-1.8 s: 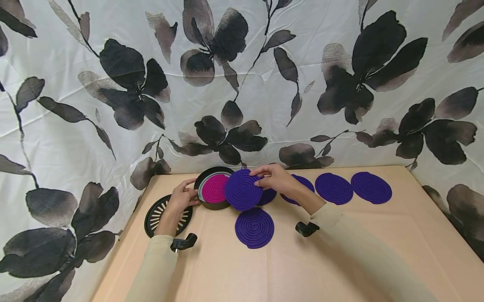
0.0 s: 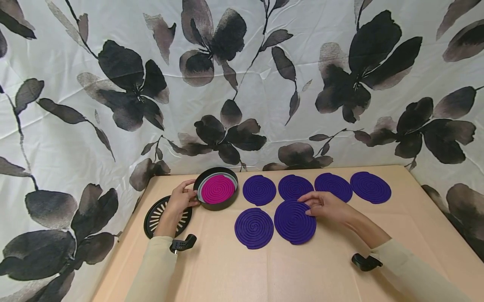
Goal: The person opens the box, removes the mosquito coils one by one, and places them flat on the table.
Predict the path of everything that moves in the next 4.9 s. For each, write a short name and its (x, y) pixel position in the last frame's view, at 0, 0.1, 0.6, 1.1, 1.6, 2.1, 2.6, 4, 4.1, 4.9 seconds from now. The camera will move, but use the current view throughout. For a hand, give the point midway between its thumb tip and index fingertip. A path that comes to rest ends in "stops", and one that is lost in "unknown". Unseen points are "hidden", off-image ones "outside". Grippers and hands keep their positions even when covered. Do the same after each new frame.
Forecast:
right hand: (303, 208) (304, 209) (306, 211) (304, 208) (293, 197) (273, 186) (251, 181) (219, 177) stops

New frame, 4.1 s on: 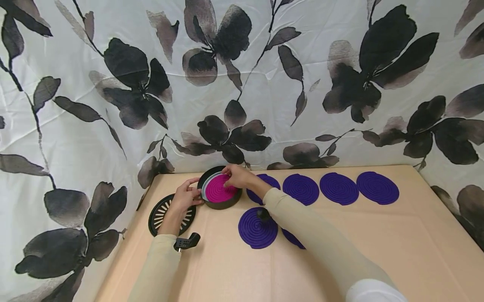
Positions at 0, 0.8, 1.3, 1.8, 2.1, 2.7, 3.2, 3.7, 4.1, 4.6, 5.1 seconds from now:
pink mosquito coil: (221, 189) (220, 190) (220, 185) (223, 181) (227, 181) (239, 183) (258, 183) (279, 187) (292, 190) (310, 196) (324, 203)
right hand: (221, 180) (222, 177) (225, 179) (228, 175) (233, 174) (247, 173) (266, 174) (288, 178) (302, 181) (318, 186) (333, 193)

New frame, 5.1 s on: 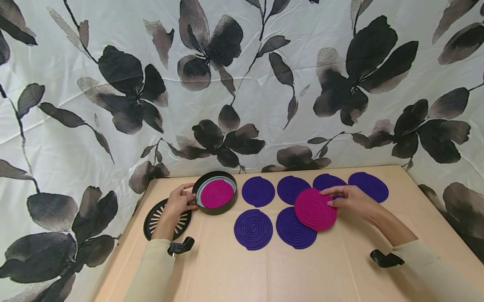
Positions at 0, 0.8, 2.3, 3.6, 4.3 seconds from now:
pink mosquito coil: (316, 210) (335, 218) (345, 226) (344, 230) (344, 230)
right hand: (325, 200) (343, 204) (352, 213) (321, 184) (289, 181)

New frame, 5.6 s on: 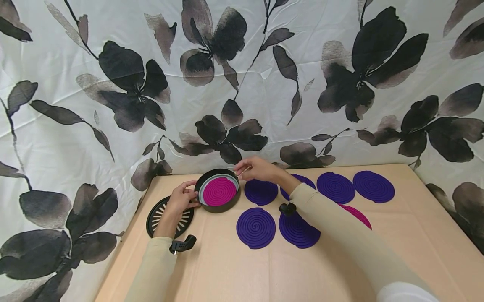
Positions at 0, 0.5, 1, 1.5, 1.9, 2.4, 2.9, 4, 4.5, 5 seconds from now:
pink mosquito coil: (220, 191) (220, 191) (219, 192) (218, 191) (217, 190) (216, 189) (215, 187) (249, 181) (270, 187) (294, 193)
right hand: (235, 175) (222, 179) (219, 184) (221, 182) (221, 180) (220, 187) (220, 181) (256, 171) (278, 172) (301, 179)

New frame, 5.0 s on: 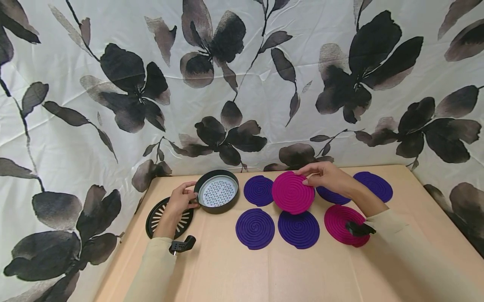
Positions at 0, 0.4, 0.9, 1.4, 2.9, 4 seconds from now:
pink mosquito coil: (293, 192) (310, 199) (329, 204) (350, 208) (391, 222) (395, 224)
right hand: (301, 178) (318, 184) (338, 190) (358, 193) (394, 203) (394, 207)

